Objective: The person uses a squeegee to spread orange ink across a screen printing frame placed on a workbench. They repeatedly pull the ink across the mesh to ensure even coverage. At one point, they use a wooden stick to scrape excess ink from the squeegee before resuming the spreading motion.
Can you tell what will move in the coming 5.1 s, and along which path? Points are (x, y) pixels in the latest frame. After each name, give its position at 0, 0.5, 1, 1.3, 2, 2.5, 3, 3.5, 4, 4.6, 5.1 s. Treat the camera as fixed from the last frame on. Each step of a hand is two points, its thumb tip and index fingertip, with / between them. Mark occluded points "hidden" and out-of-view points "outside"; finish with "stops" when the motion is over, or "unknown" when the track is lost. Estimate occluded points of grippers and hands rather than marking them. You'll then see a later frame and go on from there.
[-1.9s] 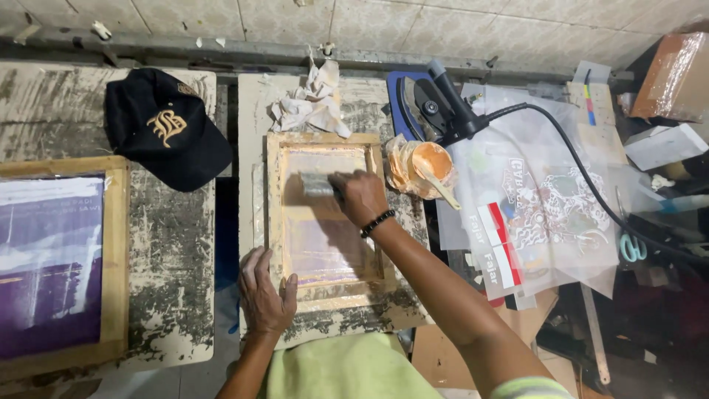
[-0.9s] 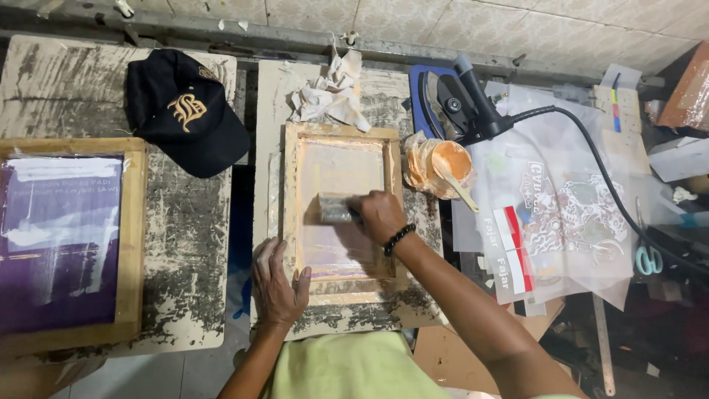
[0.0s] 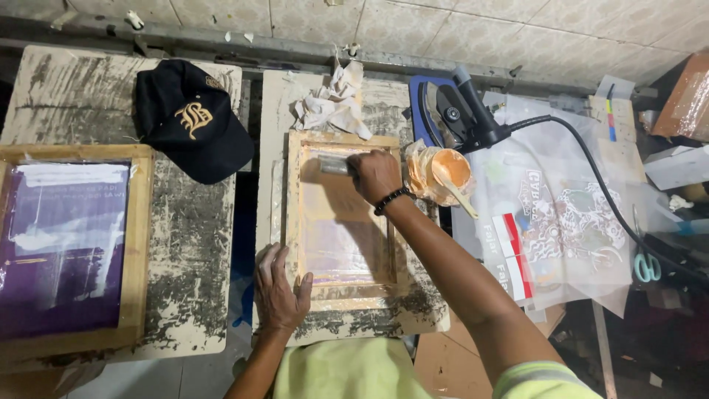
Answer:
gray squeegee: (346, 166) (337, 233) (345, 225) (348, 158) (345, 188) (351, 164) (347, 228) (345, 221) (333, 202) (351, 223) (347, 167)
right hand: (363, 165)/(355, 177) (344, 224)/(343, 226) (354, 227)/(352, 221) (360, 171)/(362, 168) (349, 189)/(346, 182) (363, 165)/(357, 171) (357, 230)/(359, 228) (359, 232)/(357, 225) (342, 207)/(343, 206) (355, 223)/(349, 216) (361, 177)/(362, 175)

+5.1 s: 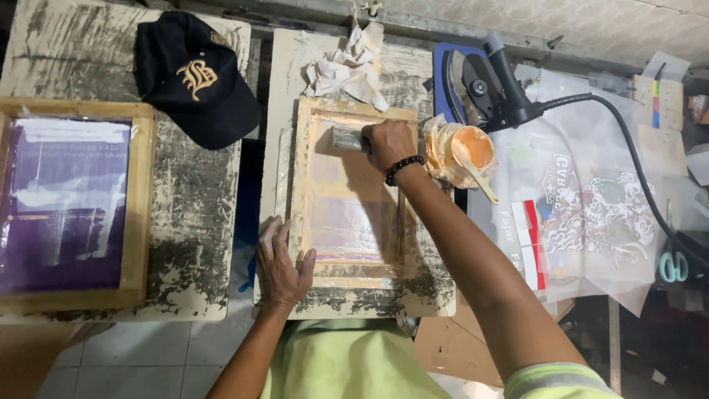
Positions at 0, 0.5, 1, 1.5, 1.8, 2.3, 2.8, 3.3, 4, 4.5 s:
gray squeegee: (359, 140) (359, 196) (357, 190) (361, 138) (358, 187) (362, 175) (351, 139) (359, 168) (360, 133) (362, 191)
right hand: (374, 152)/(375, 149) (373, 203)/(374, 200) (371, 193)/(367, 190) (375, 148)/(376, 140) (371, 197)/(374, 192) (366, 190)/(362, 177) (362, 154)/(363, 153) (370, 176)/(367, 174) (376, 130)/(374, 139) (376, 185)/(366, 181)

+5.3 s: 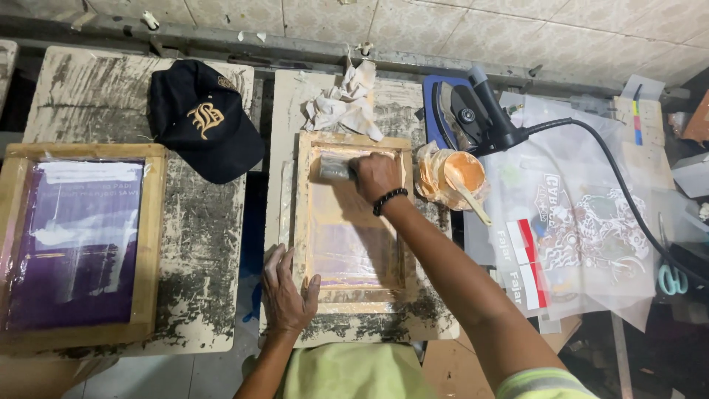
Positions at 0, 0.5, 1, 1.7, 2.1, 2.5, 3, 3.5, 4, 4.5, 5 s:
gray squeegee: (347, 170) (357, 190) (361, 170) (355, 225) (369, 215) (364, 219) (355, 247) (349, 208) (367, 187) (364, 221) (360, 235)
right hand: (356, 169)/(354, 180) (359, 193)/(354, 184) (379, 172)/(371, 177) (370, 238)/(370, 235) (379, 232)/(383, 222) (375, 231)/(371, 212) (352, 258)/(348, 241) (353, 217)/(349, 199) (371, 193)/(376, 178) (375, 231)/(372, 214) (362, 242)/(357, 222)

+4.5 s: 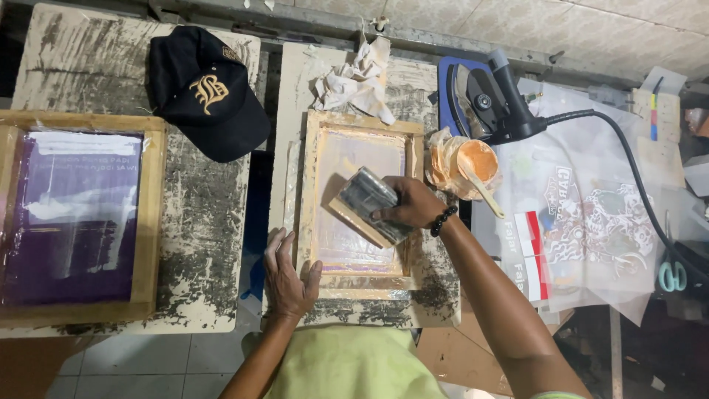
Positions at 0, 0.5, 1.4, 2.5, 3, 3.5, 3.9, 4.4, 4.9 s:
gray squeegee: (372, 207) (367, 222) (357, 147) (393, 209) (388, 221) (361, 210) (367, 208) (406, 193) (384, 197)
flat wooden stick: (481, 190) (481, 190) (481, 190) (481, 190) (481, 190) (481, 190) (482, 183) (510, 180) (481, 214)
left hand: (319, 261)/(296, 234) (319, 261)/(295, 234) (320, 260)/(293, 231) (398, 269)/(385, 256) (377, 221)/(367, 219) (342, 197)/(336, 197) (344, 190)/(339, 190) (392, 169)/(381, 168) (379, 171)/(364, 170)
right hand: (383, 219)/(381, 201) (369, 229)/(364, 208) (365, 159)/(354, 131) (387, 214)/(404, 220) (374, 243)/(392, 242) (504, 203)/(517, 206) (488, 201)/(491, 192) (524, 206)/(510, 208) (496, 259)/(491, 260)

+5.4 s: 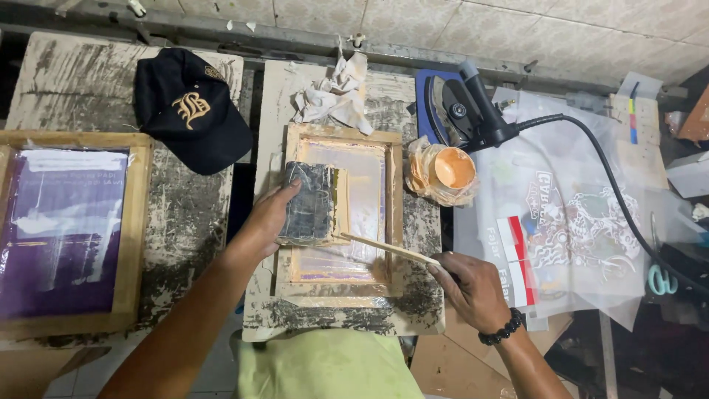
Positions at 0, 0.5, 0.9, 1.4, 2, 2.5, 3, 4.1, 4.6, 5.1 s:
gray squeegee: (312, 205) (316, 205) (315, 205) (316, 207) (313, 214) (307, 223) (299, 228) (313, 229) (334, 231) (328, 225)
flat wooden stick: (393, 249) (390, 246) (387, 246) (386, 246) (383, 222) (375, 196) (367, 191) (405, 207) (422, 252) (423, 260)
left hand: (299, 181)/(298, 179) (302, 181)/(299, 181) (300, 181)/(298, 182) (302, 182)/(300, 181) (292, 190)/(295, 191) (282, 203)/(291, 202) (277, 211)/(284, 208) (317, 236)/(303, 224) (329, 240)/(319, 233) (327, 234)/(316, 228)
right hand: (433, 269)/(431, 267) (430, 264)/(432, 270) (426, 261)/(424, 257) (428, 258)/(425, 256) (420, 236)/(422, 235) (413, 215)/(413, 212) (386, 216)/(384, 225) (423, 245)/(417, 245) (465, 265)/(447, 258) (456, 265)/(438, 266)

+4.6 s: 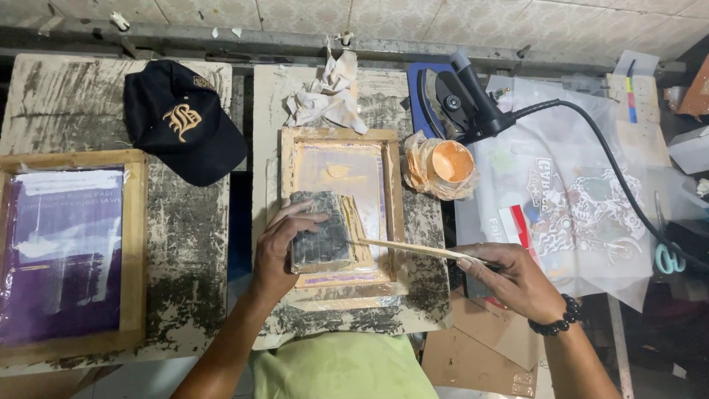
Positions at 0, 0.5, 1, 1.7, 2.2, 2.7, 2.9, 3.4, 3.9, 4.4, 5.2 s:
gray squeegee: (329, 233) (323, 228) (322, 227) (312, 234) (309, 237) (286, 247) (285, 246) (280, 236) (300, 228) stops
flat wooden stick: (419, 249) (419, 259) (415, 251) (396, 225) (392, 211) (350, 216) (350, 211) (381, 221) (376, 245) (367, 246) (362, 242)
left hand: (325, 242)/(315, 236) (322, 237)/(311, 232) (321, 242)/(310, 233) (312, 252)/(298, 240) (308, 256)/(297, 245) (293, 263)/(271, 248) (287, 254)/(269, 249) (289, 246)/(273, 229) (294, 244)/(290, 229) (297, 229)/(289, 221) (298, 231)/(289, 224)
right hand: (464, 258)/(445, 253) (454, 259)/(437, 261) (448, 256)/(432, 258) (431, 231)/(417, 231) (417, 215)/(408, 211) (374, 234)/(371, 244) (365, 231)/(368, 241) (388, 245)/(389, 252) (402, 287)/(395, 289) (393, 288)/(384, 279) (386, 286)/(379, 273)

